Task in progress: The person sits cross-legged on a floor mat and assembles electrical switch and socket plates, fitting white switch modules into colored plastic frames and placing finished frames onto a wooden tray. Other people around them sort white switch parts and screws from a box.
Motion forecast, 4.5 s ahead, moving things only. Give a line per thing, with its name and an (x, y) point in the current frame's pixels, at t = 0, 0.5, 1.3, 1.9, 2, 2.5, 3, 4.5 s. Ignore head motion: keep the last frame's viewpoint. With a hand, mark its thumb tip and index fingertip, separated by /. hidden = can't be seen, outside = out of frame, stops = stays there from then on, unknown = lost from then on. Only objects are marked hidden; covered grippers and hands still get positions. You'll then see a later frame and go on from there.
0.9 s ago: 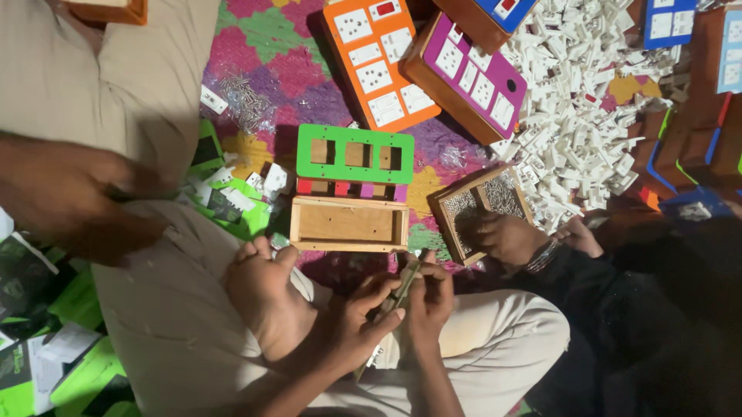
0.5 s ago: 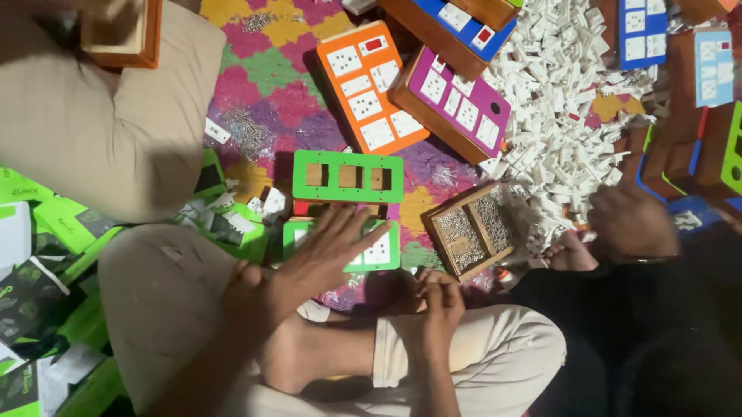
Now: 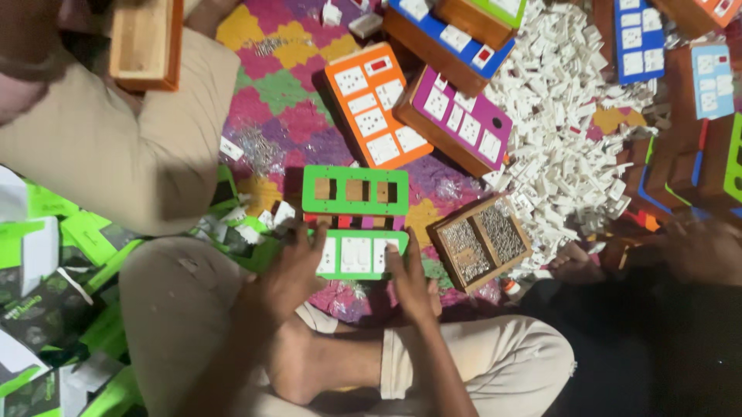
green plate with white switches: (361, 255) (423, 301) (537, 84) (537, 84) (537, 84) (537, 84) (537, 84) hidden
green three-slot frame on wooden box: (355, 190) (355, 190) (362, 191) (384, 331) (380, 375) (369, 373) (366, 384) (375, 398)
white socket module: hidden hidden hidden hidden hidden hidden (503, 198) (337, 411)
left hand: (310, 275)/(320, 220) (352, 312)/(364, 246) (344, 229)/(348, 167) (361, 347)/(362, 289) (349, 373)/(357, 327) (335, 355)/(335, 328) (334, 396)/(324, 336) outside/(345, 387)
right hand: (398, 248)/(416, 228) (472, 287)/(470, 270) (497, 203)/(486, 200) (483, 245)/(486, 240) (495, 234)/(500, 229) (497, 188)/(507, 172) (503, 194)/(514, 200) outside

